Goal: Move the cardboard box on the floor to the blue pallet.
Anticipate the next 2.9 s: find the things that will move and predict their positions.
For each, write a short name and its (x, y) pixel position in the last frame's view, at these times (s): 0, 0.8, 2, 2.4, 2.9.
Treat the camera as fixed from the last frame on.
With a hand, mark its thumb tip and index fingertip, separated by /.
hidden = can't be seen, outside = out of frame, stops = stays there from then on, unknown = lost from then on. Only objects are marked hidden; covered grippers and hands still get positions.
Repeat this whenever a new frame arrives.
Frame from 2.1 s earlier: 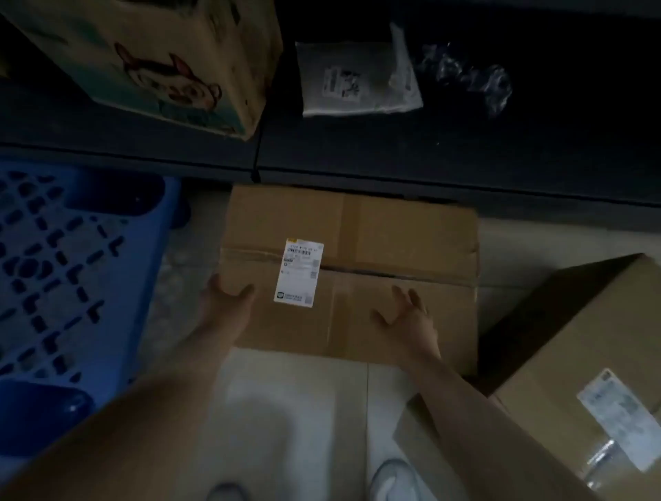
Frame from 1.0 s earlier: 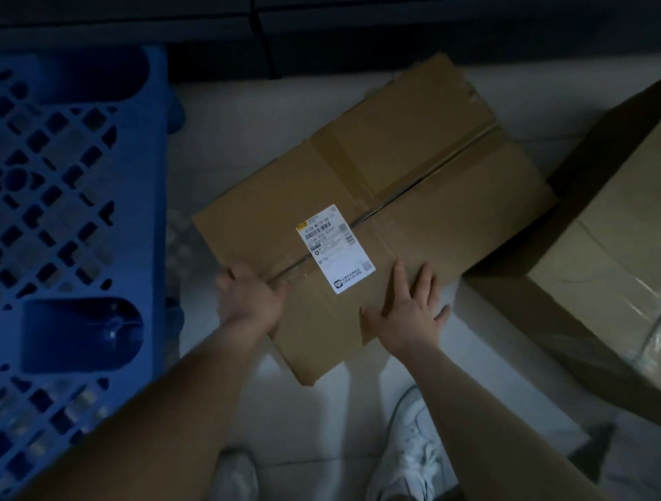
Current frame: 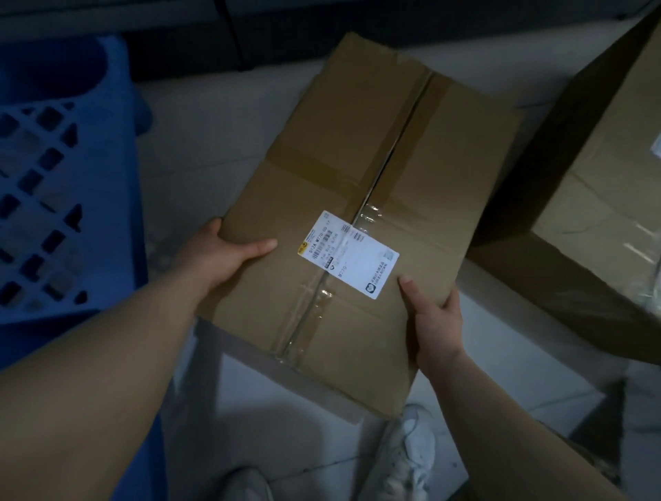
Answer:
large taped cardboard box with shipping label: (362, 215) outside outside outside outside
left hand: (278, 240)/(235, 223) outside outside outside outside
right hand: (400, 275)/(428, 268) (235, 27)/outside outside outside outside

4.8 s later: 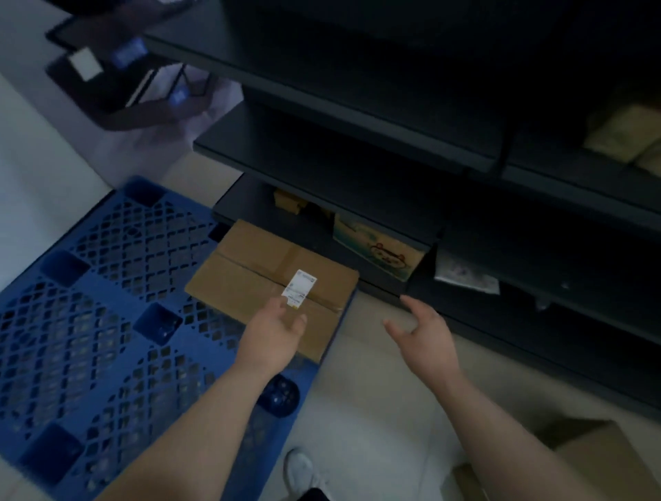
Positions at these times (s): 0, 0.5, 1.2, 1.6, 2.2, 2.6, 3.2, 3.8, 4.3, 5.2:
left hand: (305, 312)/(289, 294) (487, 498)/(456, 436) outside unknown
right hand: (385, 320)/(402, 296) outside unknown

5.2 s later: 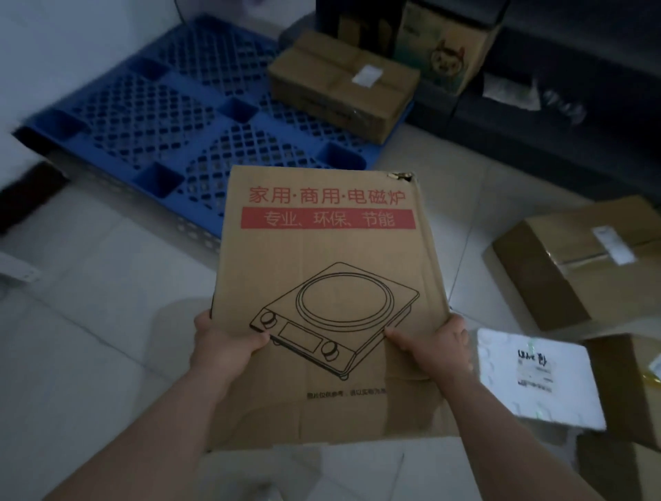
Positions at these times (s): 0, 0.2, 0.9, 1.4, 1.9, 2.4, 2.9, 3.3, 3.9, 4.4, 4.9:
induction cooker box with red print: (330, 305) (315, 253) (311, 163) (300, 144) (309, 147) (310, 148) (308, 133) (316, 52) (316, 52) hidden hidden
left hand: (273, 332)/(224, 311) (248, 273)/(207, 249) (260, 158)/(231, 144) (260, 135)/(242, 128) (270, 150)/(257, 138) (269, 156)/(254, 140) (278, 141)/(265, 133) (319, 57)/(314, 63) outside unknown
right hand: (386, 328)/(446, 316) (368, 278)/(429, 275) (344, 175)/(383, 190) (322, 159)/(355, 175) (322, 171)/(353, 182) (323, 177)/(355, 186) (325, 164)/(362, 167) (360, 88)/(390, 102) outside unknown

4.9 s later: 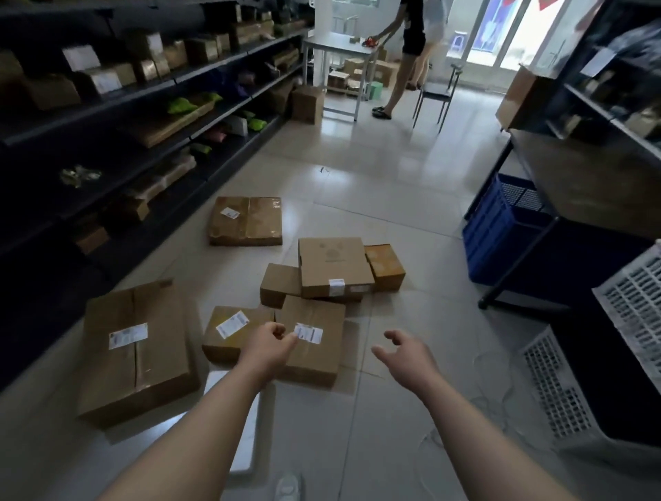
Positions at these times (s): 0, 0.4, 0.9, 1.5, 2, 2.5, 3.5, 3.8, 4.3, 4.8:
flat square cardboard box with round logo: (335, 265) (335, 265) (335, 265) (335, 265) (334, 263) (318, 253) (311, 242) stops
left hand: (296, 329)/(283, 323) (321, 250)/(311, 250) (347, 225)/(338, 230) (338, 244)/(324, 249) (319, 271)/(299, 276) (307, 269)/(289, 272) (309, 255)/(295, 256) (316, 268)/(306, 269) (304, 286)/(293, 294) (294, 284)/(286, 297)
right hand: (372, 344)/(385, 333) (380, 260)/(391, 257) (394, 227)/(399, 226) (372, 242)/(379, 242) (356, 268)/(367, 267) (341, 251)/(349, 245) (338, 249)/(343, 246) (336, 262)/(338, 263) (319, 266)/(314, 262) (301, 269)/(299, 266)

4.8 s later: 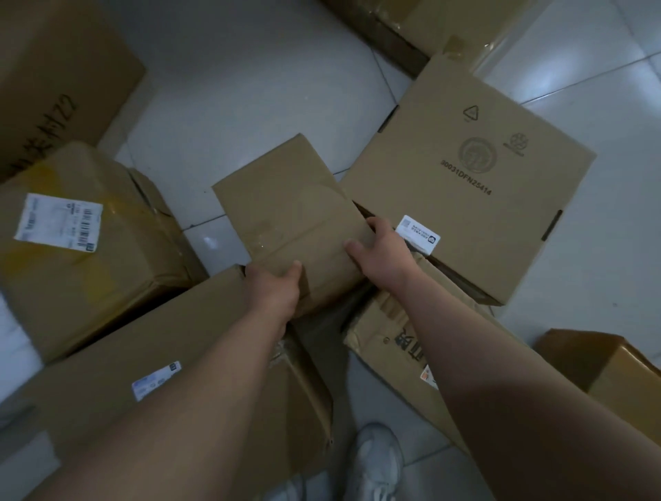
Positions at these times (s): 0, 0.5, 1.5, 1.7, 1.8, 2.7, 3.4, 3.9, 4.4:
small plain cardboard box: (294, 222) (250, 230) hidden hidden hidden hidden hidden hidden hidden
left hand: (295, 255)/(256, 261) (196, 278)/(164, 263) unknown
right hand: (348, 237)/(365, 218) (316, 290)/(336, 261) unknown

